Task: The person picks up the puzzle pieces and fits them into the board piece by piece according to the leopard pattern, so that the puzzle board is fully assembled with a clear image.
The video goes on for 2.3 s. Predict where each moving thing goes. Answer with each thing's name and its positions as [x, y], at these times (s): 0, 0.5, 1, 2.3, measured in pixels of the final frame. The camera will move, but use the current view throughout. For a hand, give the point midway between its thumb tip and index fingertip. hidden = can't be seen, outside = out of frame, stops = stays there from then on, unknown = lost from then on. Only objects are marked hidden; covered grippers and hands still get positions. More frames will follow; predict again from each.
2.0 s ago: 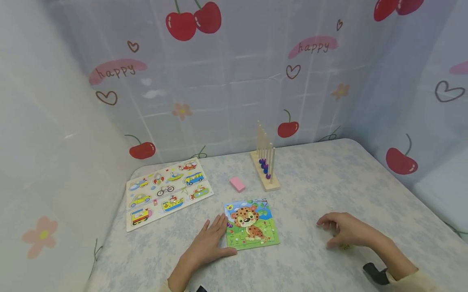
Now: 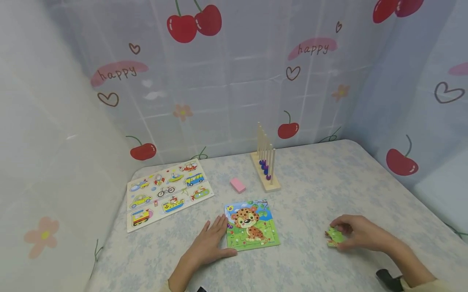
green jigsaw puzzle piece: [336, 237] [306, 231] [274, 230] [268, 230]
right hand: [335, 238] [305, 232] [277, 230] [267, 233]

